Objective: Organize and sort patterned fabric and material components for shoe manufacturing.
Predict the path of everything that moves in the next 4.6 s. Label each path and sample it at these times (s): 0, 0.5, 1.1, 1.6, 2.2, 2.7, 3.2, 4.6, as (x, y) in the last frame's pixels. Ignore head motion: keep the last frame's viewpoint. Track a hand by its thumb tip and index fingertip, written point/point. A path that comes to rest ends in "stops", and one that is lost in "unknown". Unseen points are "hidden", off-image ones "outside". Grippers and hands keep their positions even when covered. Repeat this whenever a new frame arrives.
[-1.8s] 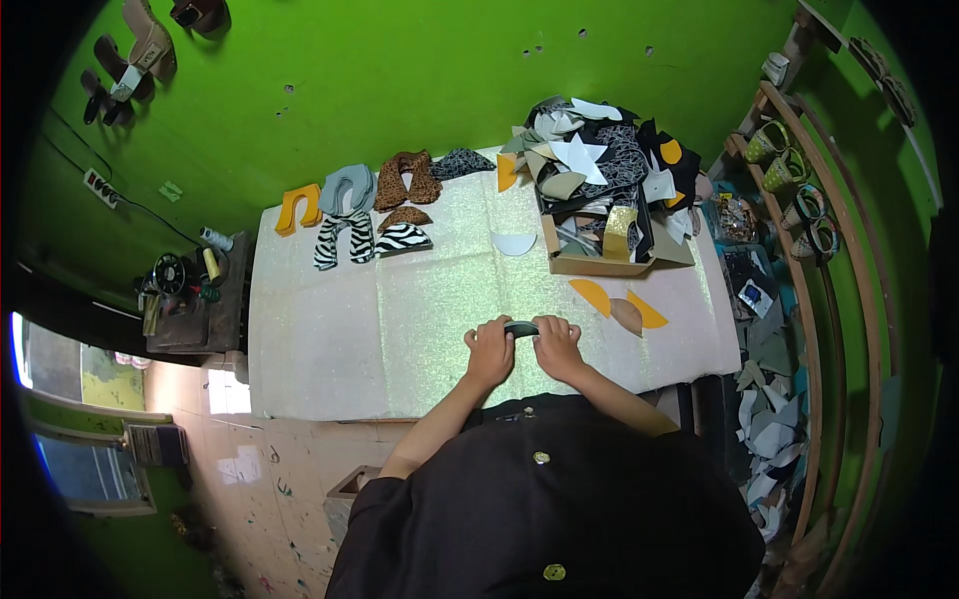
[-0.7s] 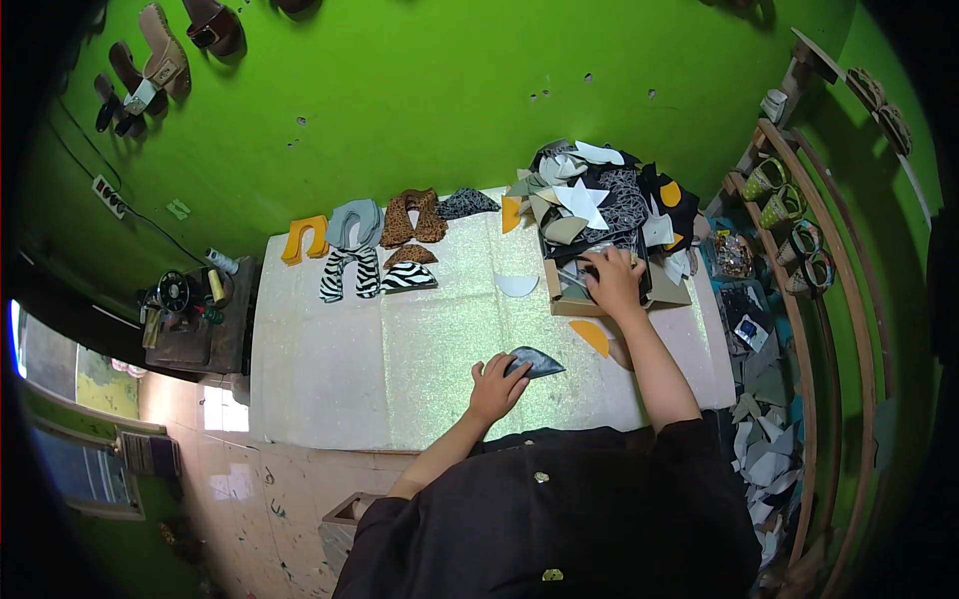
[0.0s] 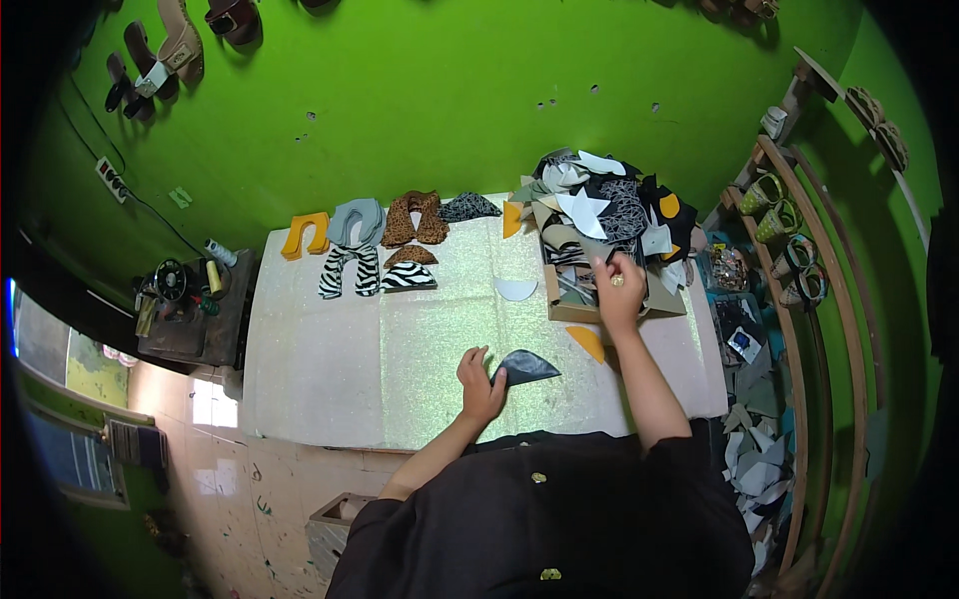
black half-moon piece: (596, 258) (509, 360) (520, 365) (521, 365) (531, 366) stops
stack of zebra-print half-moon pieces: hidden hidden hidden hidden hidden (572, 235) (530, 294) (427, 371)
left hand: (508, 373)/(489, 349) (503, 368)/(510, 362) (496, 379)/(493, 370) (506, 383)/(502, 359) (526, 395)/(529, 370) (520, 354)/(523, 341) (528, 306)/(540, 298) (419, 386)/(412, 365)
right hand: (594, 267)/(598, 266) (523, 379)/(529, 365) (543, 376)/(553, 375) (545, 358)/(552, 344) (571, 259)/(575, 250) (593, 232)/(593, 232) (532, 342)/(533, 334) (455, 366)/(448, 361)

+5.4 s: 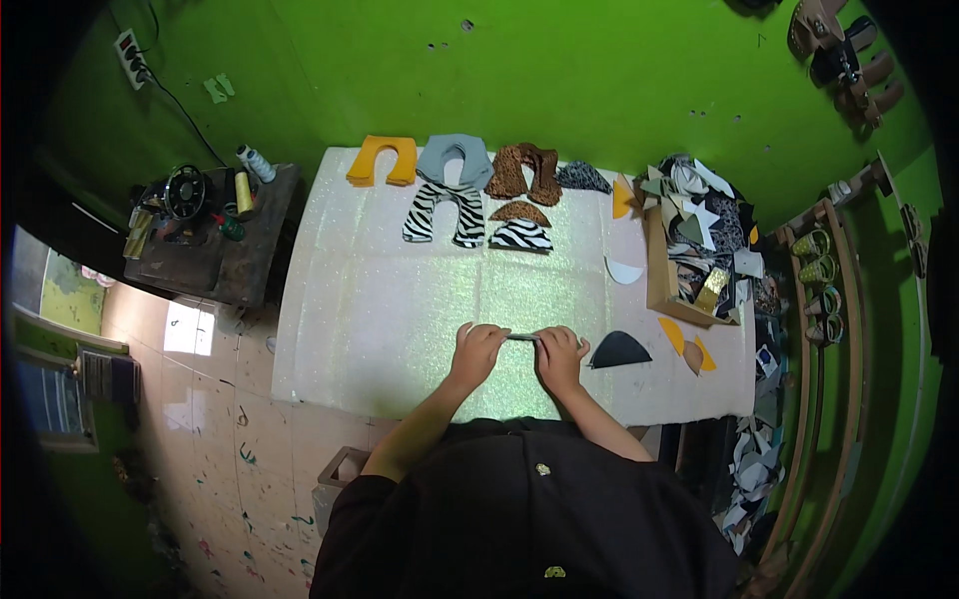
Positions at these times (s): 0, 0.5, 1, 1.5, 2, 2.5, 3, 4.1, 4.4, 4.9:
stack of zebra-print half-moon pieces: (520, 335) (522, 237) (519, 238) (519, 236) (531, 237) (517, 235) stops
large zebra-print fabric piece: hidden hidden hidden hidden hidden hidden hidden (710, 252) (693, 270) (667, 255)
left hand: (503, 343)/(508, 331) (503, 255)/(499, 251) (503, 240)/(495, 227) (501, 240)/(501, 228) (523, 252)/(517, 227) (629, 306)/(642, 282) (645, 329)/(663, 303) (689, 285)/(687, 248) (678, 287)/(676, 272) (670, 318)/(669, 300)
right hand: (539, 346)/(538, 338) (549, 254)/(558, 239) (545, 246)/(543, 241) (537, 245)/(536, 238) (552, 254)/(555, 239) (663, 257)/(661, 252) (663, 254)/(660, 245) (728, 253)/(720, 247) (712, 278)/(706, 267) (672, 270)/(669, 261)

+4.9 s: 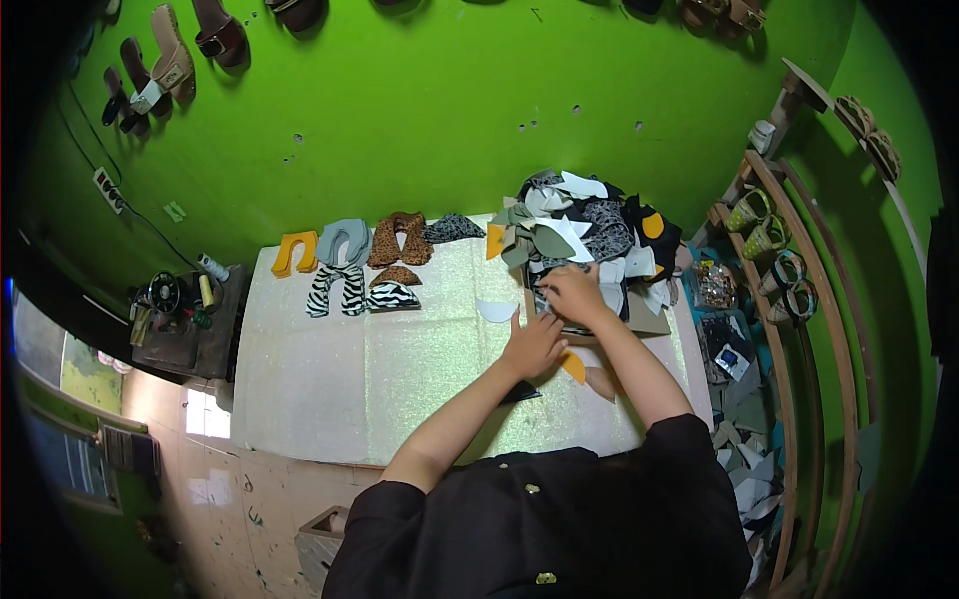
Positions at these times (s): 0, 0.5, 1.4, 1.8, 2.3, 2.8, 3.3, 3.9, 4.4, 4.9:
left hand: (561, 346)/(561, 327) (532, 323)/(528, 297) (538, 286)/(541, 280) (539, 293)/(550, 272) (561, 313)/(576, 281) (535, 288)/(526, 286) (570, 299)/(567, 272) (579, 317)/(575, 308) (575, 324)/(612, 311) (584, 319)/(588, 305)
right hand: (551, 295)/(547, 287) (563, 297)/(557, 291) (586, 329)/(590, 300) (602, 320)/(621, 293) (578, 334)/(583, 313) (613, 334)/(626, 318) (571, 347)/(592, 315) (578, 366)/(589, 342) (591, 339)/(599, 337) (590, 342)/(589, 331)

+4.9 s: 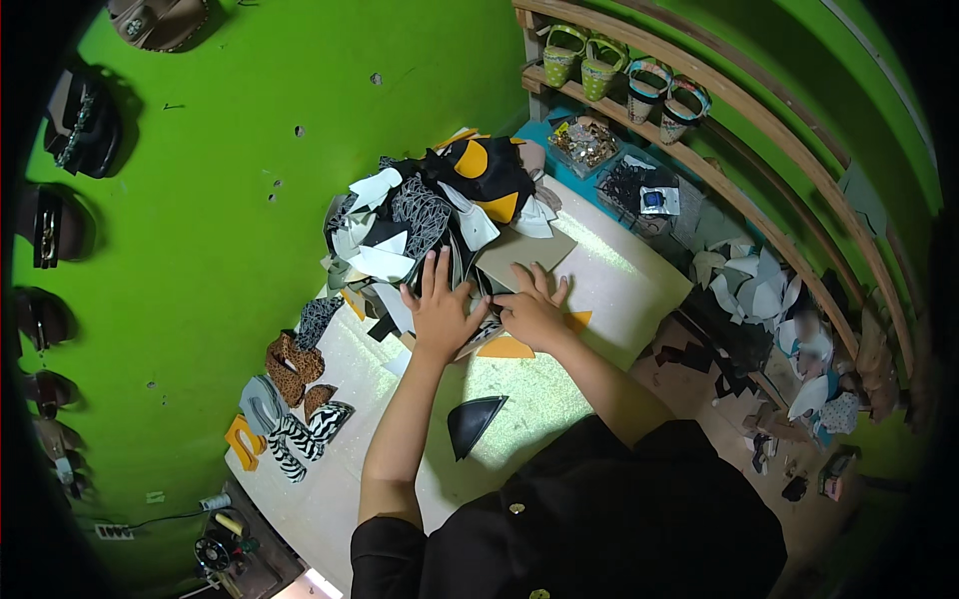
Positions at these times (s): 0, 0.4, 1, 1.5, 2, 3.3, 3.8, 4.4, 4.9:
heap of mixed fabric cutouts: (399, 234) (391, 233) (390, 235) (390, 237) (382, 243) (391, 242) (382, 254) (382, 248) (384, 244)
left hand: (479, 305)/(473, 287) (459, 310)/(453, 300) (444, 318)/(446, 307) (426, 328)/(405, 303) (451, 353)/(452, 348) (451, 342)/(444, 316) (457, 346)/(454, 329) (389, 326)/(359, 313) (387, 301)/(361, 288)
right hand: (506, 314)/(497, 303) (508, 313)/(508, 298) (487, 329)/(469, 321) (498, 323)/(481, 314) (488, 305)/(478, 278) (463, 263)/(451, 259) (448, 238)/(432, 234) (419, 257)/(420, 251) (458, 247)/(447, 253)

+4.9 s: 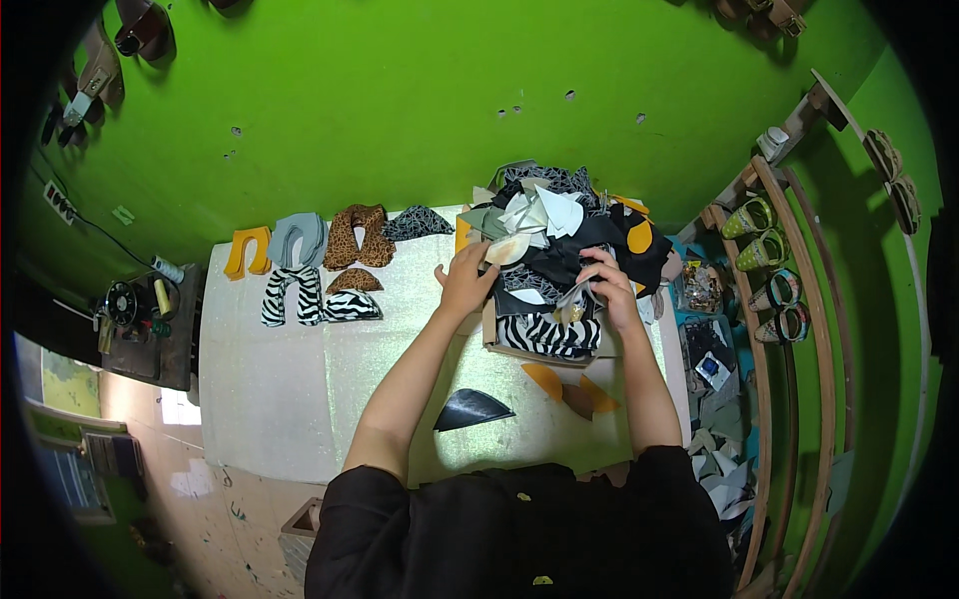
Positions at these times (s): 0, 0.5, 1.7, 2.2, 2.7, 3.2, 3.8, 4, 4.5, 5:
zebra-print half-moon piece: hidden hidden hidden hidden hidden hidden (503, 277) (499, 273) (432, 293) (406, 396)
stack of zebra-print half-moon pieces: hidden hidden hidden (569, 210) (556, 236) (552, 246) (539, 235) (540, 231) (590, 243) (420, 399)
heap of mixed fabric cutouts: (539, 231) (534, 232) (550, 231) (543, 242) (543, 244) (546, 247) (537, 257) stops
left hand: (496, 269)/(483, 240) (518, 302)/(513, 300) unknown
right hand: (593, 285)/(581, 282) (513, 248)/(522, 207) (617, 236)/(612, 223) (588, 251)/(581, 232) (586, 270)/(575, 251) (601, 229)/(608, 201) (543, 249)/(546, 228) (542, 249)/(547, 228) (600, 224)/(582, 234) (419, 392)/(421, 376)

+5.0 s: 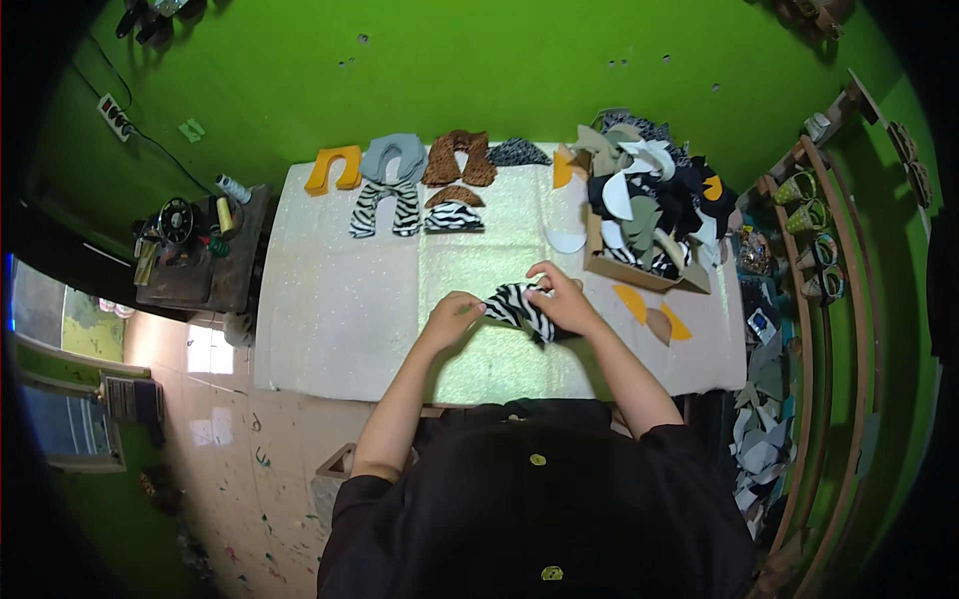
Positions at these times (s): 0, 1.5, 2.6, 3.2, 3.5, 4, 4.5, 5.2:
zebra-print half-moon piece: (506, 305) (463, 336) (457, 339) (453, 296) (458, 225) (465, 220) (461, 221) (456, 220)
stack of zebra-print half-moon pieces: (524, 305) (463, 335) (458, 337) (453, 295) (458, 224) (465, 219) (462, 220) (456, 218)
left hand: (480, 308)/(478, 308) (461, 355)/(455, 321) (446, 348)/(454, 334) (434, 304)/(423, 281) (437, 234)/(418, 212) (444, 223)/(433, 206) (450, 232)/(443, 216) (520, 344)/(523, 321)
right hand: (525, 298)/(527, 283) (471, 357)/(480, 323) (471, 348)/(466, 328) (475, 309)/(480, 304) (481, 237)/(489, 239) (487, 225)/(495, 225) (472, 254)/(489, 224) (576, 343)/(601, 329)

